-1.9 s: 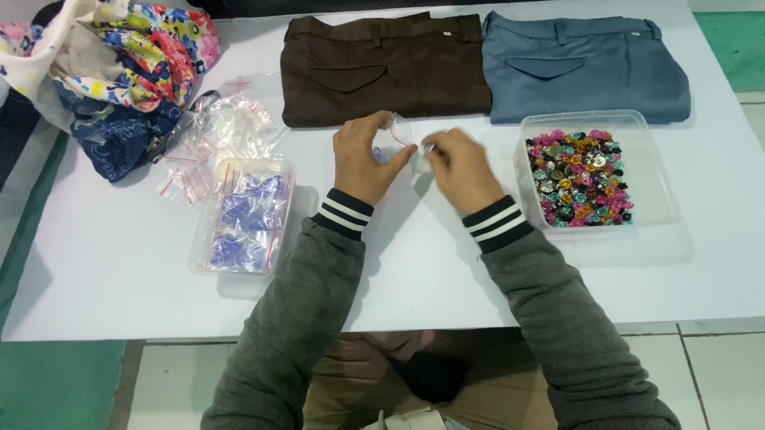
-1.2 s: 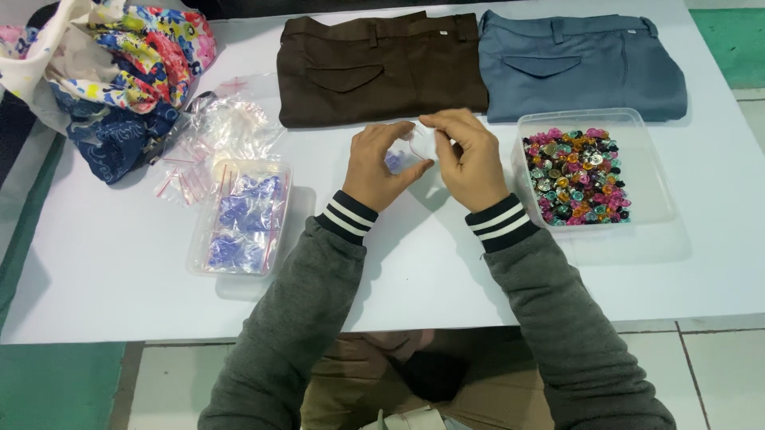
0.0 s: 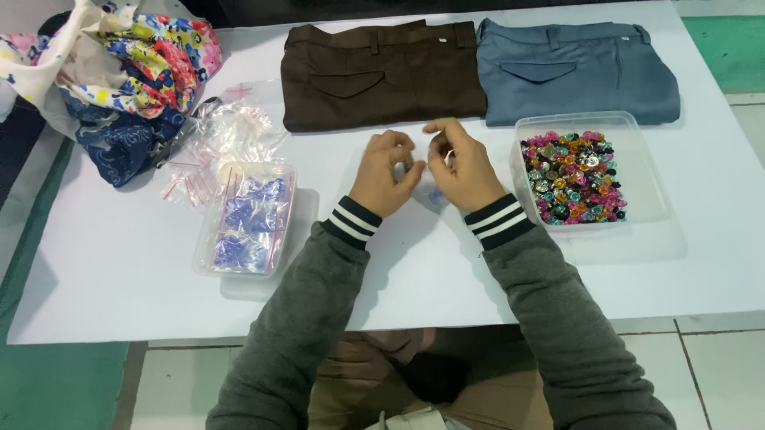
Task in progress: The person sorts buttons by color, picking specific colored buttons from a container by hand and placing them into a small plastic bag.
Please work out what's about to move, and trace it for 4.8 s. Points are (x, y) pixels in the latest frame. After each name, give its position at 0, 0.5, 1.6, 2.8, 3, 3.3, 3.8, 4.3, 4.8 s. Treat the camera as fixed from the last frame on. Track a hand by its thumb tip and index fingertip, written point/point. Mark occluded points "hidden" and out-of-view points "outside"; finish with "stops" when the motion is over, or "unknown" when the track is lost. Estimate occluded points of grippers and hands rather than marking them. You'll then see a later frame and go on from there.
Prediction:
small plastic bag of purple buttons: (438, 186) (421, 178) (404, 170) (429, 194) (414, 205) (404, 228) (370, 219) (253, 189) (248, 191)
left hand: (423, 163)/(407, 173) (396, 162)/(391, 169) (381, 166)/(375, 172) (398, 199)/(401, 190) (386, 192)/(386, 188) (387, 209)/(388, 209) (370, 221)/(367, 201) (241, 194)/(221, 174) (233, 184)/(214, 172)
right hand: (435, 156)/(426, 135) (430, 174)/(416, 162) (409, 200)/(403, 167) (411, 197)/(399, 171) (408, 194)/(404, 189) (397, 210)/(390, 195) (394, 194)/(400, 196) (278, 195)/(289, 201) (257, 191)/(266, 192)

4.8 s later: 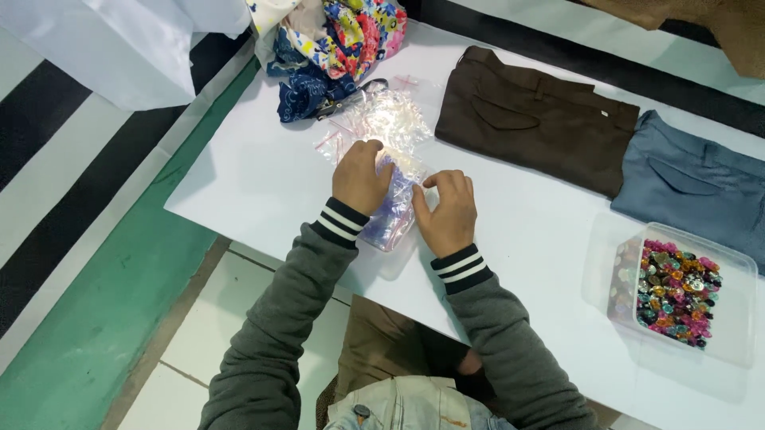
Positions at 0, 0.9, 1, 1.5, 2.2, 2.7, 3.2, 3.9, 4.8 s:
left hand: (391, 166)/(380, 149) (491, 282)/(496, 248) (525, 292)/(534, 267) (652, 307)/(667, 300) (666, 264)/(697, 251) (651, 272)/(677, 244) (652, 272)/(677, 244) (651, 271)/(678, 244) (650, 305)/(651, 311)
right hand: (419, 186)/(426, 190) (522, 288)/(525, 262) (578, 304)/(575, 277) (691, 331)/(672, 334) (712, 334)/(698, 298) (666, 299)/(650, 278) (710, 320)/(696, 293) (668, 297)/(650, 282) (755, 322)/outside

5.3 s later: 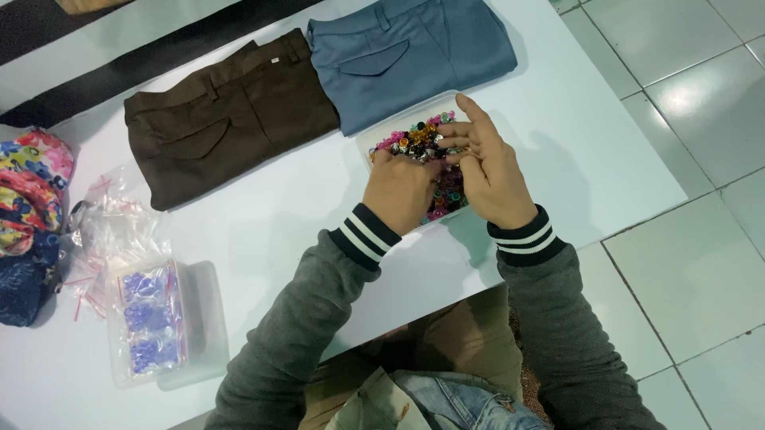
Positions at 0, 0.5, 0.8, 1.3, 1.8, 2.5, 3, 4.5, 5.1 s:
left hand: (426, 185)/(425, 188) (394, 176)/(399, 175) (402, 194)/(405, 192) (408, 167)/(411, 172) (419, 175)/(421, 166) (396, 154)/(398, 138) (368, 146)/(377, 137) (369, 153)/(374, 144) (397, 170)/(399, 159)
right hand: (473, 158)/(460, 97) (470, 157)/(450, 105) (456, 160)/(428, 132) (451, 161)/(426, 141) (459, 159)/(435, 131) (456, 156)/(438, 136) (429, 165)/(415, 148) (407, 204)/(399, 195) (423, 206)/(432, 198)

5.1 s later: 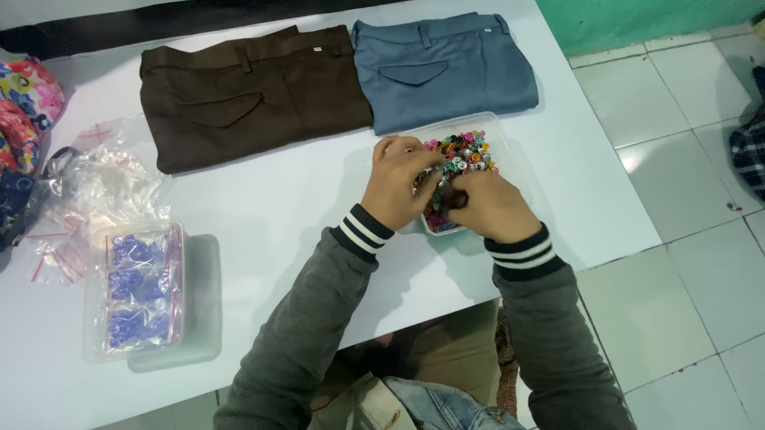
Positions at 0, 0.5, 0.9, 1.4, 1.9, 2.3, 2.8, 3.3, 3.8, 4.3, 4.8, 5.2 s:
teal button: hidden hidden hidden hidden (354, 167) (294, 176) stops
teal button: hidden (474, 165) (474, 162) (471, 161) (476, 147) (302, 181) (301, 169) (303, 166) (301, 166) (298, 173) stops
left hand: (438, 172)/(444, 161) (434, 191)/(441, 185) (464, 194)/(464, 196) (451, 175)/(466, 168) (353, 174)/(355, 154) (295, 180)/(291, 162) (287, 169)/(286, 158) (293, 172)/(292, 157) (292, 173)/(290, 158) (284, 179)/(287, 169) stops
right hand: (451, 211)/(458, 206) (482, 167)/(475, 164) (484, 167)/(476, 155) (483, 170)/(474, 159) (481, 162)/(481, 150) (305, 192)/(298, 178) (297, 169)/(298, 162) (299, 173)/(298, 161) (298, 173)/(295, 162) (302, 177)/(298, 172) stops

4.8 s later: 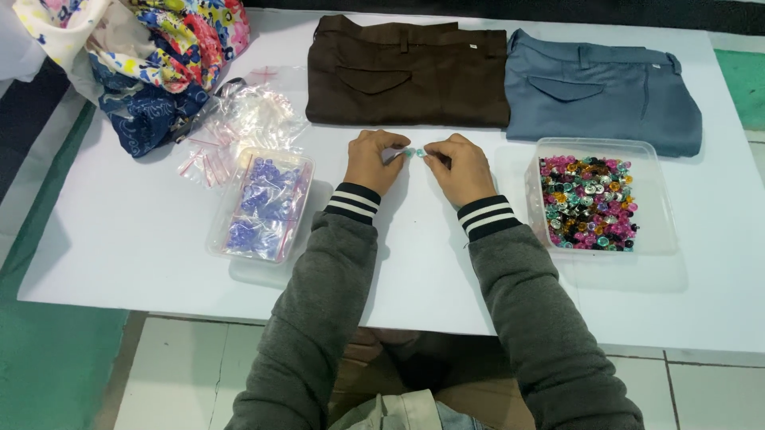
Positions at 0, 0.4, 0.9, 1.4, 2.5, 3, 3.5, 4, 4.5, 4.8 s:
left hand: (400, 156)/(408, 144) (403, 155)/(410, 149) (403, 155)/(408, 149) (396, 172)/(381, 146) (544, 214)/(556, 218) (592, 194)/(615, 198) (569, 166)/(602, 170) (566, 170)/(593, 170) (568, 179)/(586, 166) (567, 170)/(590, 160)
right hand: (430, 155)/(426, 149) (429, 152)/(424, 149) (425, 156)/(420, 149) (436, 178)/(441, 147) (602, 254)/(593, 242) (606, 251)/(590, 253) (594, 229)/(592, 224) (604, 189)/(587, 176) (597, 180)/(602, 152) (601, 181)/(603, 153)

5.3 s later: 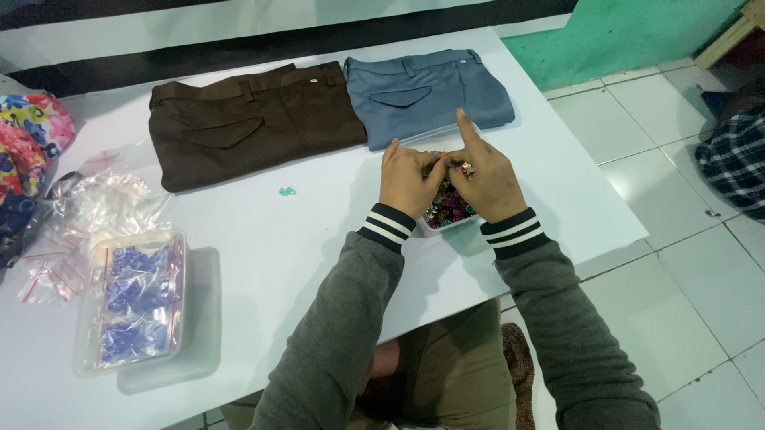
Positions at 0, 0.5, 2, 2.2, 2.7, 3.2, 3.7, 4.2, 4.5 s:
teal button: hidden hidden (373, 157) (294, 188) (280, 197) (282, 199) stops
teal button: hidden hidden (453, 151) (455, 146) (293, 190) (289, 197) (290, 197) (291, 202) (293, 203)
left hand: (444, 162)/(437, 165) (431, 151)/(431, 145) (370, 166)/(373, 156) (294, 189)/(294, 182) (279, 210)/(278, 198) stops
right hand: (452, 165)/(459, 112) (449, 169)/(438, 137) (451, 159)/(451, 147) (455, 150)/(453, 134) (295, 195)/(285, 173) (294, 204)/(290, 176) (297, 200)/(290, 176) stops

